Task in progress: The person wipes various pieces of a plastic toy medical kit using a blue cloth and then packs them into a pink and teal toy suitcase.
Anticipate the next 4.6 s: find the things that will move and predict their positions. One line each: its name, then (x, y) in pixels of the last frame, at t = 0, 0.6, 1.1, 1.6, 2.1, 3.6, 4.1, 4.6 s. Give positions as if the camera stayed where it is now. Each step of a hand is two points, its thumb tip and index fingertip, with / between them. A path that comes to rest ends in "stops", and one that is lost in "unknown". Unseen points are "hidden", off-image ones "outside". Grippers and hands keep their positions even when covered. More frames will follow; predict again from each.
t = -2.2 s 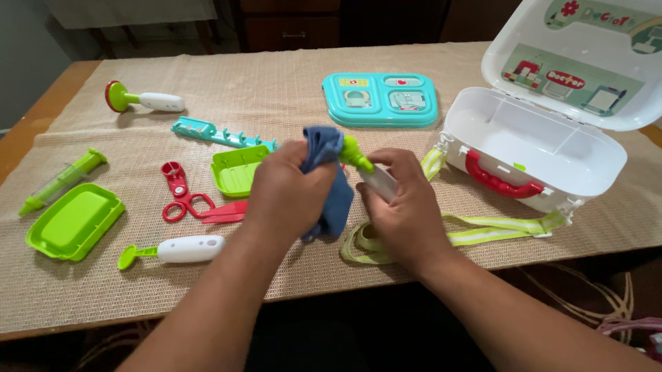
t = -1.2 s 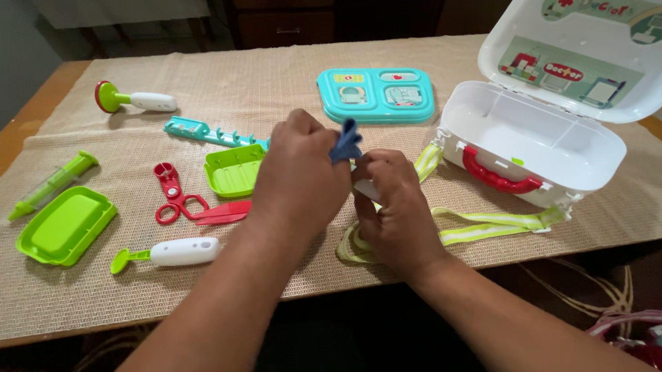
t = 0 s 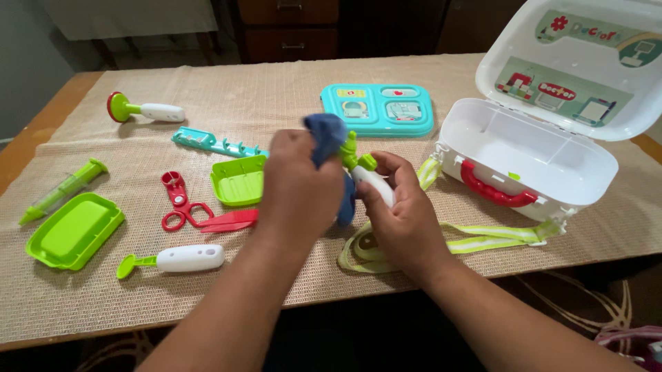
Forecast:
blue cloth: (331, 150) (364, 187) (379, 175) (371, 159) (367, 169) (384, 180) (356, 163) (340, 164)
green and white toy otoscope: (365, 174) (378, 161) (377, 160) (380, 176) (373, 176) (383, 155) (382, 164) (386, 161)
left hand: (330, 156)/(327, 148) (361, 184)/(365, 177) (370, 192)/(374, 173) (365, 176)/(368, 155) (370, 176)/(367, 159) (380, 195)/(382, 171) (362, 168)/(355, 158) (346, 163)/(345, 150)
right hand: (363, 186)/(371, 158) (370, 195)/(384, 138) (379, 199)/(385, 146) (389, 170)/(381, 144) (387, 168)/(372, 152) (395, 160)/(375, 153) (396, 163)/(376, 152) (403, 161)/(383, 152)

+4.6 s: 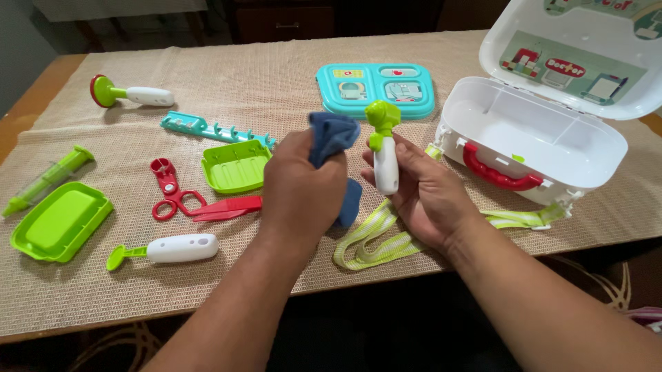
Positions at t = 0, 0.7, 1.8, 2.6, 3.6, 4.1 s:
blue cloth: (335, 150) (365, 161) (328, 160) (324, 174) (322, 145) (321, 132)
green and white toy otoscope: (384, 147) (378, 154) (379, 154) (369, 164) (367, 168) (364, 172)
left hand: (341, 149)/(340, 135) (362, 167)/(359, 147) (331, 142)/(329, 143) (325, 129)/(329, 146) (329, 149)/(323, 138) (324, 139)/(325, 129)
right hand: (402, 146)/(381, 137) (389, 150)/(368, 139) (390, 154)/(382, 132) (375, 165)/(371, 131) (367, 174)/(363, 132) (363, 180)/(360, 135)

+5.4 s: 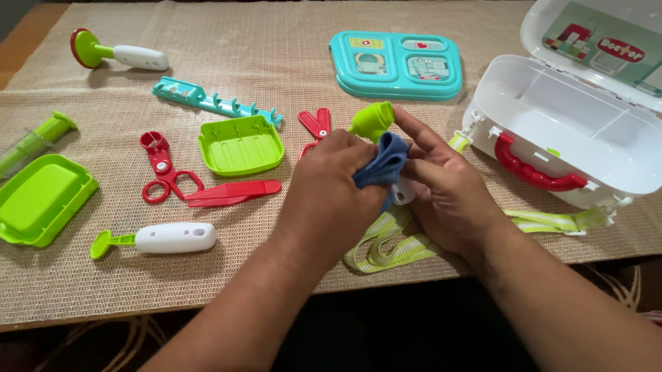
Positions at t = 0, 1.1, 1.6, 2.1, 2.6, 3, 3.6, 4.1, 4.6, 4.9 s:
blue cloth: (383, 165) (355, 138) (364, 135) (363, 129) (345, 108) (396, 144) (361, 127) (377, 134) (378, 146) (384, 141)
green and white toy otoscope: (385, 150) (399, 138) (392, 140) (394, 177) (393, 173) (401, 175) (401, 169) (414, 166) (424, 162) (427, 163)
left hand: (380, 179)/(378, 155) (361, 135)/(364, 125) (365, 147)/(364, 123) (366, 135)/(364, 115) (352, 114)/(353, 88) (393, 158)/(398, 134) (363, 134)/(365, 113) (384, 108)/(387, 119) (383, 118)/(392, 123) (385, 120)/(396, 108)
right hand: (401, 162)/(387, 111) (418, 143)/(401, 110) (410, 144)/(395, 115) (415, 148)/(381, 122) (405, 146)/(394, 119) (415, 141)/(405, 118) (418, 140)/(405, 113) (435, 122)/(400, 108) (446, 126)/(412, 115) (453, 130)/(412, 123)

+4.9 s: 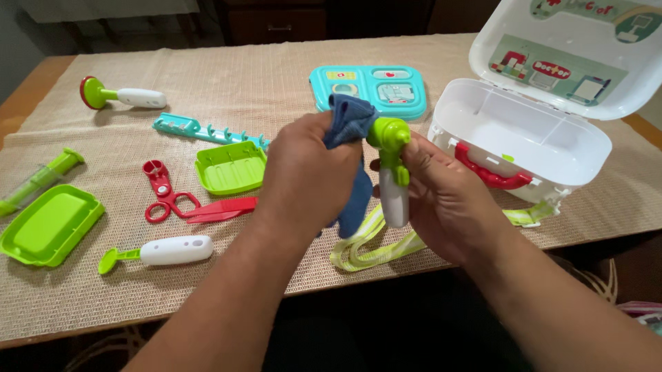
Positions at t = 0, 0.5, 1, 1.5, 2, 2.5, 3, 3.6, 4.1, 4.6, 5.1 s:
blue cloth: (352, 155) (355, 165) (345, 169) (371, 187) (372, 146) (359, 194) (328, 231) (315, 204) stops
green and white toy otoscope: (392, 172) (391, 175) (407, 172) (407, 175) (401, 173) (428, 153) (438, 163) (521, 120) (562, 104) (499, 117) (470, 127)
left hand: (352, 137)/(361, 126) (357, 143)/(365, 153) (344, 130)/(343, 149) (385, 149)/(379, 163) (384, 145)/(379, 133) (366, 172)/(369, 164) (339, 157)/(307, 131) (453, 140)/(445, 123) (431, 153)/(414, 134) (426, 153)/(406, 138) (425, 152)/(406, 136)
right hand: (409, 141)/(376, 138) (410, 141)/(381, 133) (430, 133)/(405, 135) (425, 136)/(395, 138) (426, 137)/(400, 135) (464, 120)/(441, 120) (467, 128)/(445, 129) (550, 80)/(526, 83) (574, 71)/(570, 69) (485, 102)/(487, 101) (455, 110)/(459, 109)

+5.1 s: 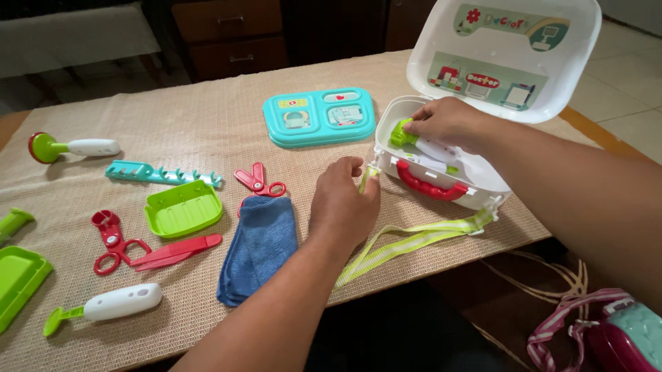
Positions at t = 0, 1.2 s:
right hand: (406, 130)/(413, 128) (410, 162)/(423, 152)

